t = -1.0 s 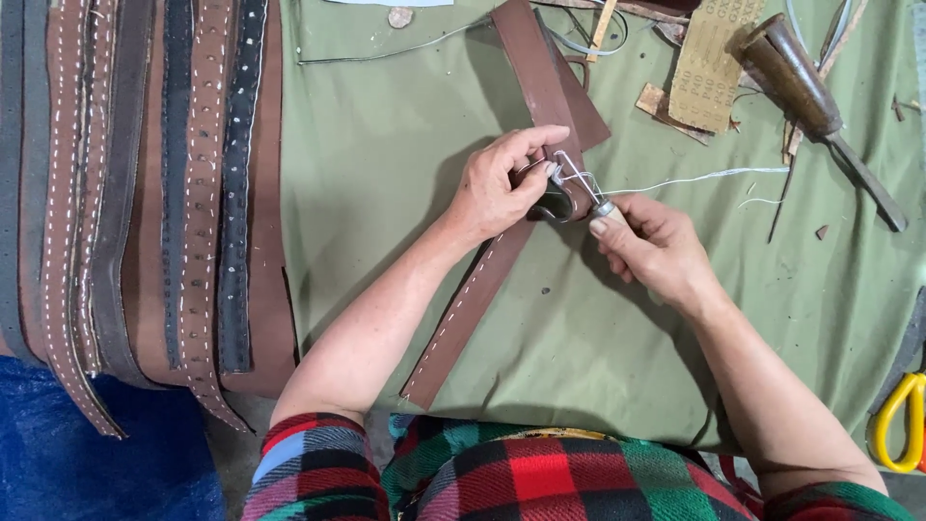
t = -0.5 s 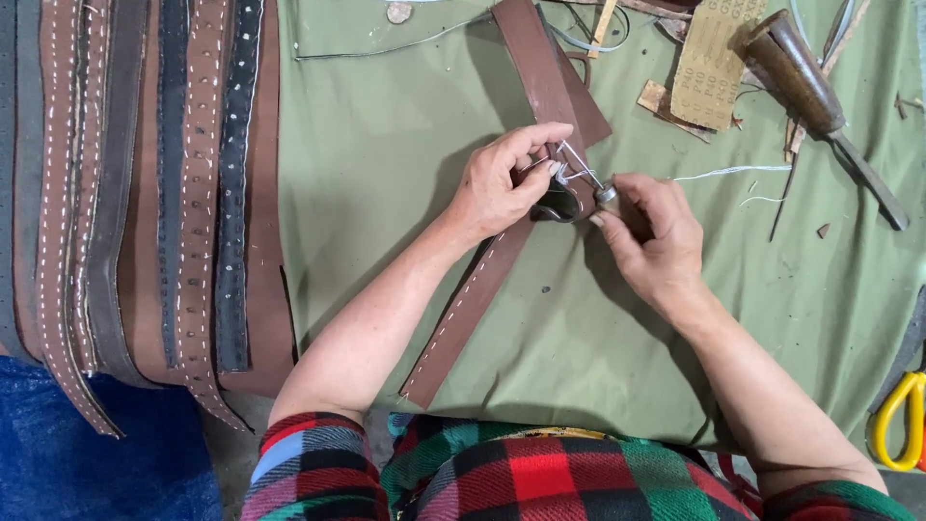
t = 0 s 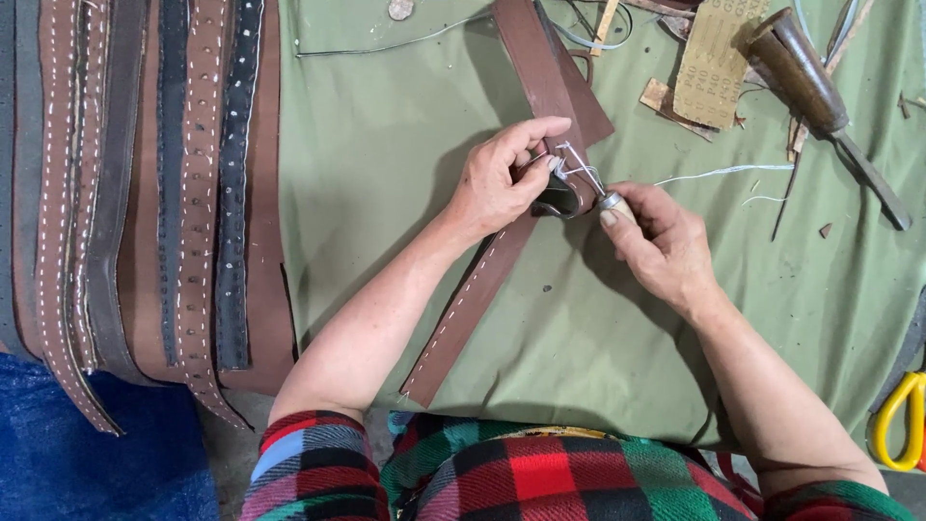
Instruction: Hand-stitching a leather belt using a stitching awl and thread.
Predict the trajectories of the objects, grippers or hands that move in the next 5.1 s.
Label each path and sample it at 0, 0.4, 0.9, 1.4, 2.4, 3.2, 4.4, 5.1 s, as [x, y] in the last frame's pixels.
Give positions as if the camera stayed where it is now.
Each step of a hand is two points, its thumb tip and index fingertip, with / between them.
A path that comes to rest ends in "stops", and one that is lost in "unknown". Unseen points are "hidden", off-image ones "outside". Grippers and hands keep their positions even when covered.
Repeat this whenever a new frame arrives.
brown leather belt with partial white stitching: [564, 190] [564, 188] [564, 187] [565, 192] [568, 189] [572, 192] [573, 207] [579, 199]
wooden-handled stitching awl: [611, 203] [609, 206] [608, 205] [604, 207] [606, 207] [678, 159] [690, 210] [690, 210]
white stitching thread: [645, 184] [640, 186] [641, 185] [637, 187] [637, 188] [629, 188] [600, 180] [602, 184]
left hand: [546, 159]/[560, 127] [543, 157]/[557, 125] [542, 155]/[557, 127] [548, 156]/[561, 144] [543, 153]/[558, 145] [555, 163]/[562, 132] [596, 198]/[582, 151] [580, 181]/[574, 118]
right hand: [607, 218]/[608, 194] [611, 220]/[600, 205] [607, 222]/[604, 202] [601, 222]/[601, 198] [599, 224]/[607, 199] [680, 171]/[694, 153] [590, 165]/[602, 151] [601, 158]/[617, 148]

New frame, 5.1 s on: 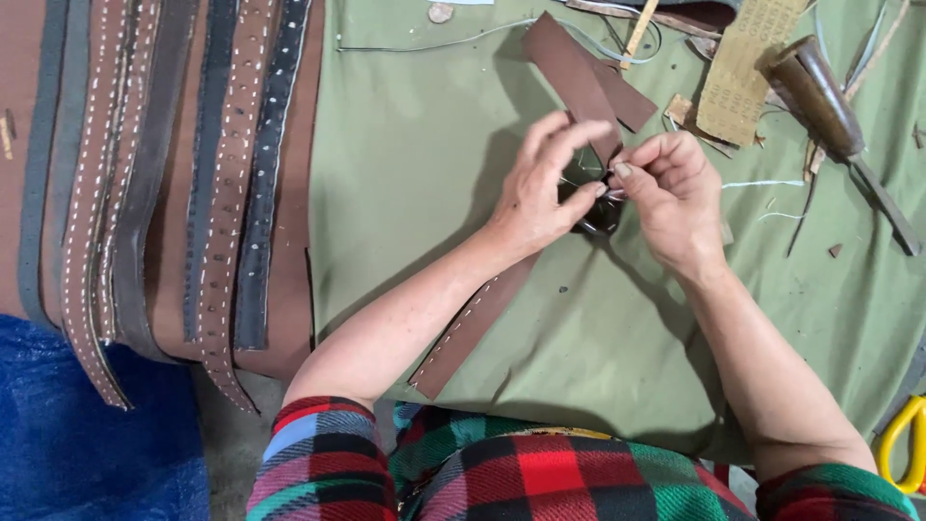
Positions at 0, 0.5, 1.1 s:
white stitching thread: [622, 190] [624, 192] [643, 192]
left hand: [601, 185]/[601, 124] [603, 187]/[593, 189] [597, 185]/[585, 191]

